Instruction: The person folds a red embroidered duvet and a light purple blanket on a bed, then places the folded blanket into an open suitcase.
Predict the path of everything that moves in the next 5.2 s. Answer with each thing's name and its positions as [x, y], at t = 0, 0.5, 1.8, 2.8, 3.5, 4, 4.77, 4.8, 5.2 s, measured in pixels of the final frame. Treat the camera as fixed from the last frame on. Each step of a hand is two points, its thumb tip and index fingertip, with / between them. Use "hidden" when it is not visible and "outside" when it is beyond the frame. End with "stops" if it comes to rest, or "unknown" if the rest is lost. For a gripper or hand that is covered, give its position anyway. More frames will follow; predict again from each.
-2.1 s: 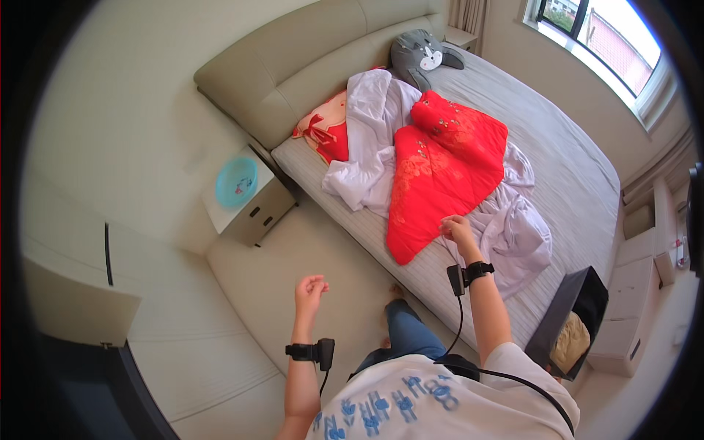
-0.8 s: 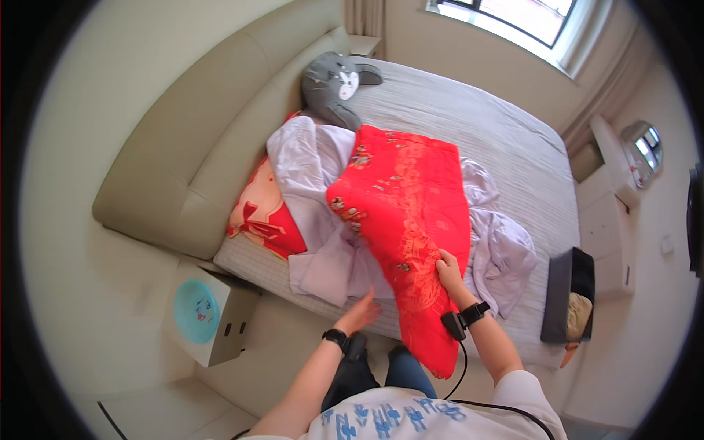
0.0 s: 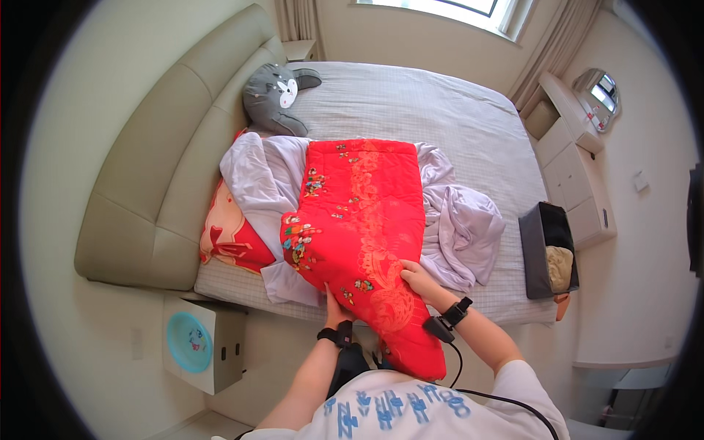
red embroidered duvet: [361, 229] [374, 239] [397, 238] [354, 238] [361, 235] [368, 241] [361, 304] [361, 305] [359, 337]
left hand: [329, 280]/[352, 272] [337, 230]/[341, 223] [385, 174]/[391, 172] [349, 303]/[367, 306] [298, 292]/[302, 285] [293, 286]/[290, 279] [271, 372]/[266, 362] [275, 376]/[271, 366] [282, 412]/[280, 407]
right hand: [400, 273]/[387, 266] [434, 260]/[430, 257] [389, 358]/[399, 326] [417, 252]/[419, 233] [459, 275]/[455, 270] [457, 294]/[454, 287] [481, 357]/[467, 351] [477, 362]/[464, 357] [470, 408]/[456, 409]

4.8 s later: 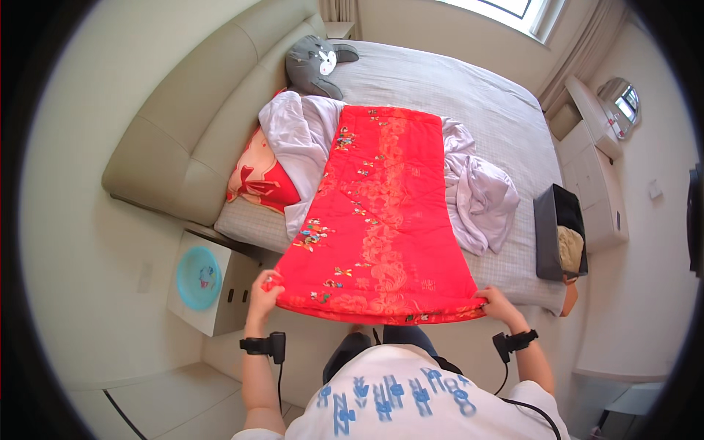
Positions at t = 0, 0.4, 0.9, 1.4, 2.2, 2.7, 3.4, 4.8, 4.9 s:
red embroidered duvet: [381, 218] [374, 255] [385, 202] [392, 168] [392, 180] [398, 167] [394, 173] [387, 200] [386, 201]
left hand: [283, 289]/[280, 278] [280, 337]/[279, 331] [298, 216]/[302, 216] [327, 114]/[322, 112] [343, 184]/[339, 187] [343, 162]/[338, 165] [348, 172]/[338, 166] [322, 242]/[318, 247] [324, 250]/[319, 254]
right hand: [486, 306]/[473, 298] [475, 361]/[461, 360] [479, 246]/[477, 242] [477, 139]/[476, 139] [443, 173]/[447, 176] [455, 159]/[458, 158] [447, 170]/[449, 173] [439, 249]/[435, 259] [433, 266]/[431, 268]

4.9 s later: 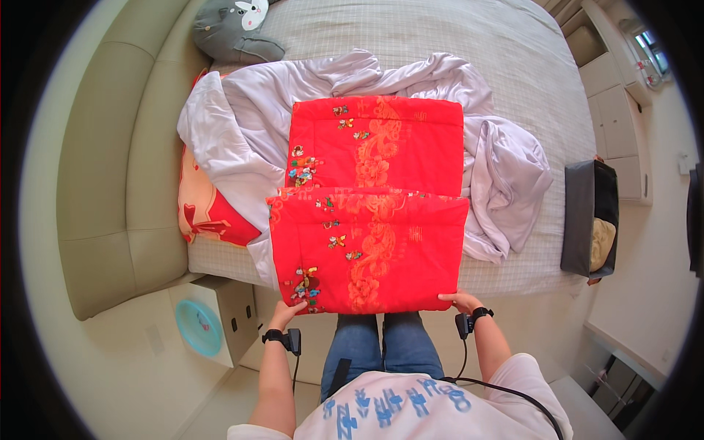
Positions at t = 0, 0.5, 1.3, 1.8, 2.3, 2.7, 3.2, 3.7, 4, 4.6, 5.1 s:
red embroidered duvet: [372, 207] [371, 229] outside outside [389, 243] [396, 207] [406, 206] [456, 199] [608, 161] [583, 211] [581, 201]
light purple blanket: [336, 79] [336, 79] [336, 79] [336, 79] [336, 79] [336, 79] [336, 79] [336, 79] [336, 79] [386, 143] [378, 149]
left hand: [304, 300]/[302, 299] [290, 303]/[282, 297] [290, 366]/[294, 347] [279, 316]/[279, 295] [320, 212]/[285, 192] [319, 233]/[291, 217] [315, 236]/[303, 227] [315, 200]/[306, 184] [435, 92]/[426, 76] [489, 179]/[480, 152] [481, 189]/[478, 187]
right hand: [441, 296]/[439, 288] [448, 301]/[445, 298] [480, 343]/[476, 345] [504, 301]/[493, 310] [481, 218]/[490, 214] [454, 230]/[451, 228] [455, 233]/[454, 231] [484, 245]/[477, 240] [534, 251]/[530, 241] [541, 275]/[539, 285] [523, 271]/[530, 285]

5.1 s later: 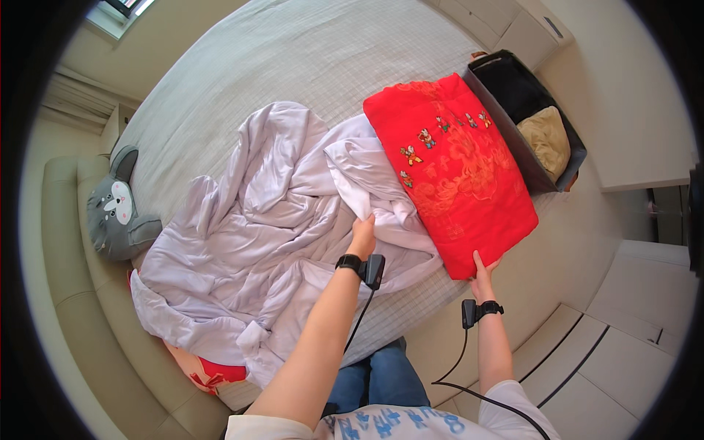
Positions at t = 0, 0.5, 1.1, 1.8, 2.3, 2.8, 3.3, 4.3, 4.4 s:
red embroidered duvet: [454, 174] [419, 351] stops
light purple blanket: [280, 236] [264, 255] [224, 317] [248, 315] [219, 315] [225, 346] [229, 329] [240, 353] [241, 353]
left hand: [374, 212]/[374, 209] [191, 346]/[194, 336] unknown
right hand: [479, 252]/[502, 251] [440, 252]/[477, 232] [300, 250]/[295, 243] unknown

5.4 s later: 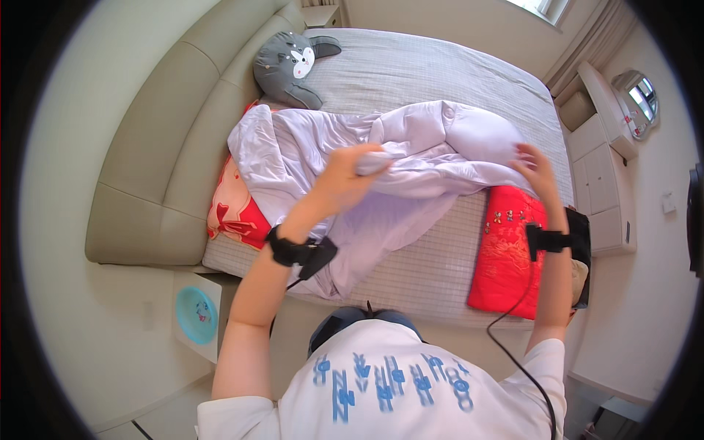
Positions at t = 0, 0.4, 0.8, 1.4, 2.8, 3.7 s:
light purple blanket: [368, 187] [359, 175] [377, 180] [395, 176] [345, 188] [372, 180]
left hand: [388, 163]/[383, 152] [425, 219]/[422, 176] [410, 250]/[411, 228] [270, 190]/[274, 205] [82, 271]/[86, 249] [205, 180]/[204, 164]
right hand: [518, 169]/[524, 147] [424, 194]/[415, 171] [543, 158]/[542, 144] [431, 217]/[425, 195] [423, 191]/[421, 181] [612, 143]/[609, 134]

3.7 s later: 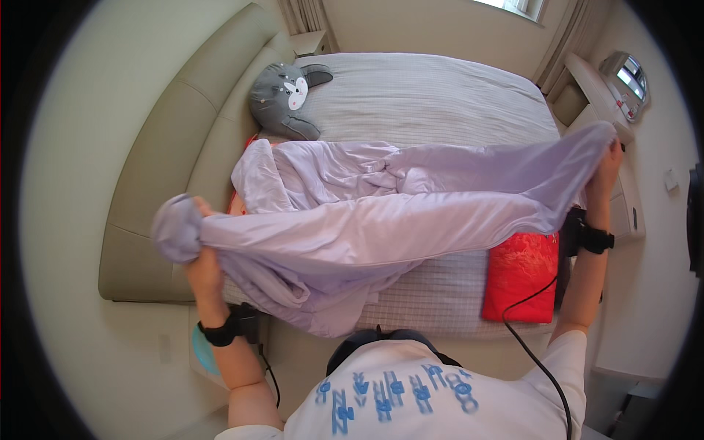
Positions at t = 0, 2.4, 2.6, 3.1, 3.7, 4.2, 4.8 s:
light purple blanket: [368, 220] [194, 373] [170, 306] [232, 252] [336, 220] [337, 218] [357, 234]
right hand: [601, 138]/[596, 130] [277, 159]/[274, 156] [370, 7]/[363, 8] unknown

